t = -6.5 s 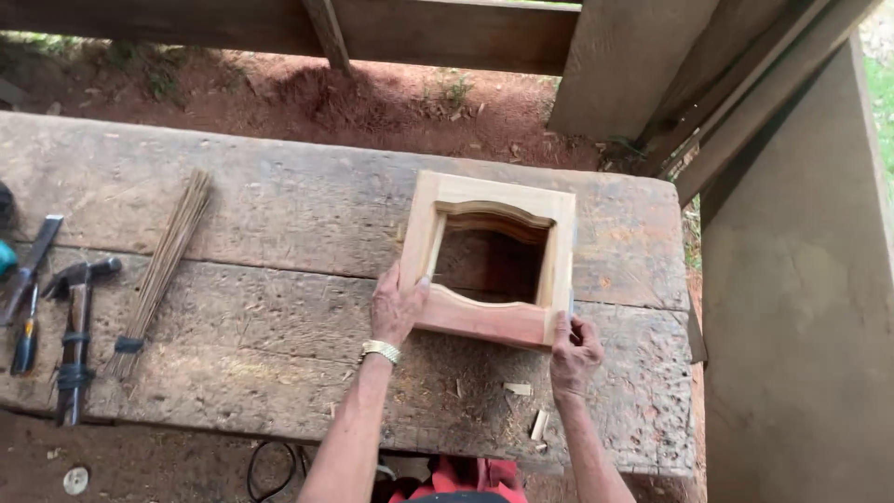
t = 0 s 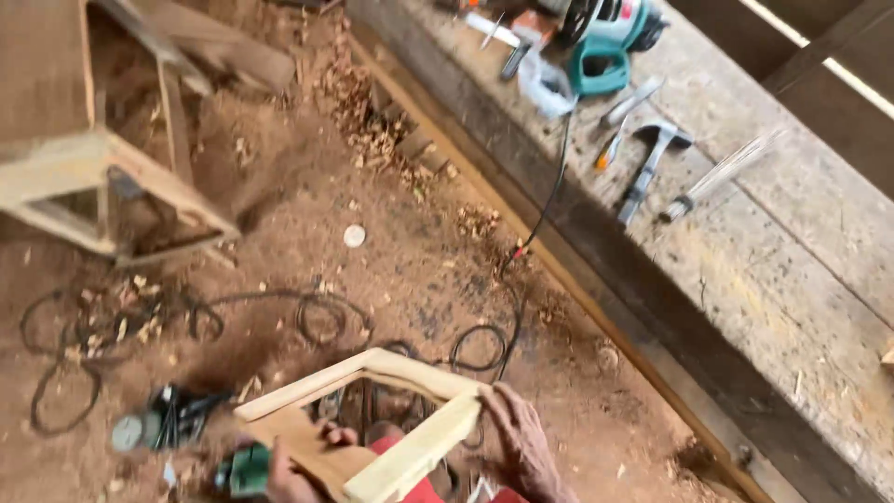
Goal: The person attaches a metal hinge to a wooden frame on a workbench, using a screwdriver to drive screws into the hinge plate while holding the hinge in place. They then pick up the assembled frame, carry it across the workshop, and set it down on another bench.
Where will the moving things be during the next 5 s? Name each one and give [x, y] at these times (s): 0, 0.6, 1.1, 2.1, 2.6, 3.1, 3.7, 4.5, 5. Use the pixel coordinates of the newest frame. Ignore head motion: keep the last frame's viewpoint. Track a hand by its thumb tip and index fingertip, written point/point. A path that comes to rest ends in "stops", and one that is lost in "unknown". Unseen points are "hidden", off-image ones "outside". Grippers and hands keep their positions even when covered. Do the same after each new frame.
wooden frame with mortised edge: [366, 426] [427, 88] [411, 10] outside outside stops
small orange cardboard box: [532, 28] [532, 28] [532, 28] [532, 28] [527, 36] [532, 17] outside outside outside
right hand: [476, 444]/[487, 384] [466, 195]/[483, 189] [458, 117]/[471, 104] [507, 85]/[517, 74] [525, 76]/[549, 64] [505, 88]/[507, 64] [523, 57]/[530, 49] [518, 56]/[522, 58] [507, 68]/[510, 75]

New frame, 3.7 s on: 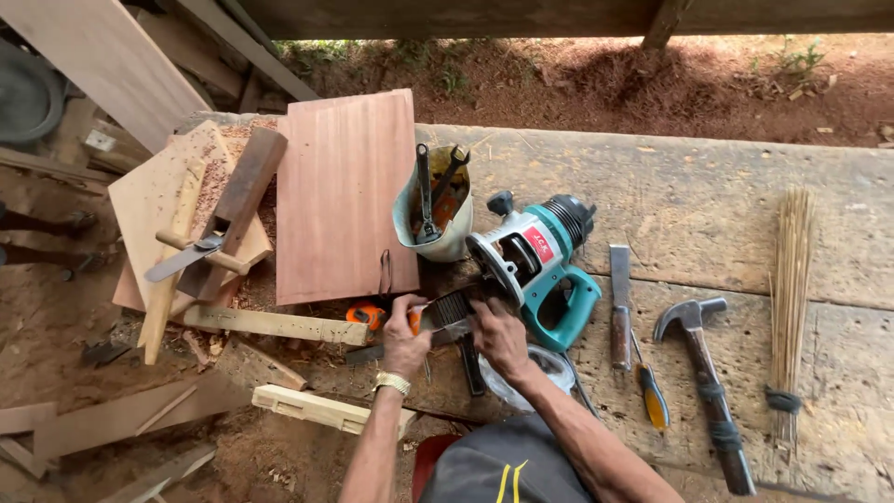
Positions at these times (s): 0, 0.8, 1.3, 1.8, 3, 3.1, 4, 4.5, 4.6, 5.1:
small orange cardboard box: [441, 313] [428, 294] stops
small metal hinge: hidden hidden [448, 336] [437, 344] [445, 363] [441, 366] [434, 380] [443, 392] stops
small metal hinge: hidden hidden [458, 329] [458, 336] [448, 343] stops
left hand: [423, 325]/[418, 297] [425, 339]/[397, 324] [446, 341]/[446, 338] [437, 347]/[430, 350] [443, 382]/[423, 354] [442, 383]/[422, 355] [445, 399]/[420, 367] [447, 404]/[431, 381] [444, 408]/[436, 393] [445, 401]/[437, 396]
right hand: [474, 320]/[474, 305] [465, 310]/[469, 304] [466, 341]/[473, 340] [461, 347]/[472, 342] [458, 363]/[453, 361] [457, 369]/[453, 362] [448, 381]/[441, 368] [450, 383]/[448, 386] [449, 384]/[453, 387] [451, 387]/[453, 391]

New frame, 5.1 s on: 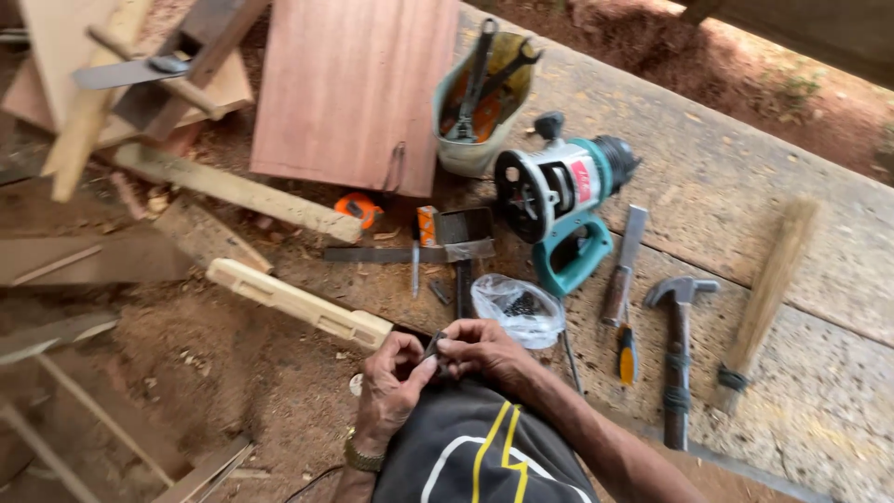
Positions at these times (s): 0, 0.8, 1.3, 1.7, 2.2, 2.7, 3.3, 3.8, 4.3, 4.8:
small metal hinge: [433, 347] [395, 345] [316, 334] [295, 285] [286, 282] [294, 279] [289, 281] [284, 280] hidden hidden
pen with black cap: [415, 260] [415, 260] [418, 244] [356, 251] [274, 260] [293, 256] [285, 252] [255, 249] [237, 254] [289, 271]
left hand: [432, 359]/[423, 351] [394, 359]/[394, 354] [320, 339]/[324, 340] [287, 287]/[292, 291] [283, 282]/[288, 287] [289, 281]/[291, 286] [288, 284]/[291, 291] [284, 288]/[284, 295] [280, 265]/[272, 248] [323, 263]/[318, 258]
right hand: [442, 346]/[442, 349] [407, 335]/[412, 340] [427, 270]/[447, 269] [391, 275]/[393, 277] [305, 274]/[301, 268] [313, 280]/[308, 264] [308, 281]/[308, 268] [294, 283]/[290, 263] [326, 277]/[310, 253] [317, 277]/[290, 266]

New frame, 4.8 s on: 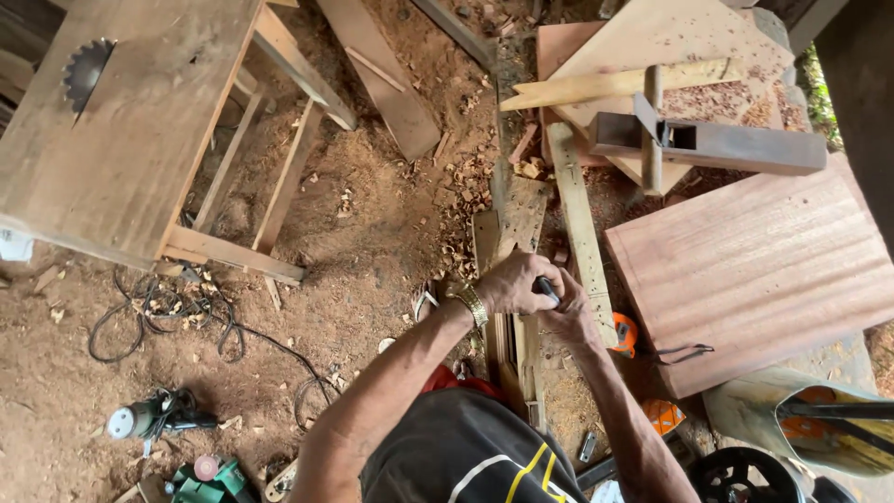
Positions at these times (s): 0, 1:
pen with black cap: [548, 291] [497, 274]
left hand: [550, 303]/[551, 296] [506, 282]/[500, 279]

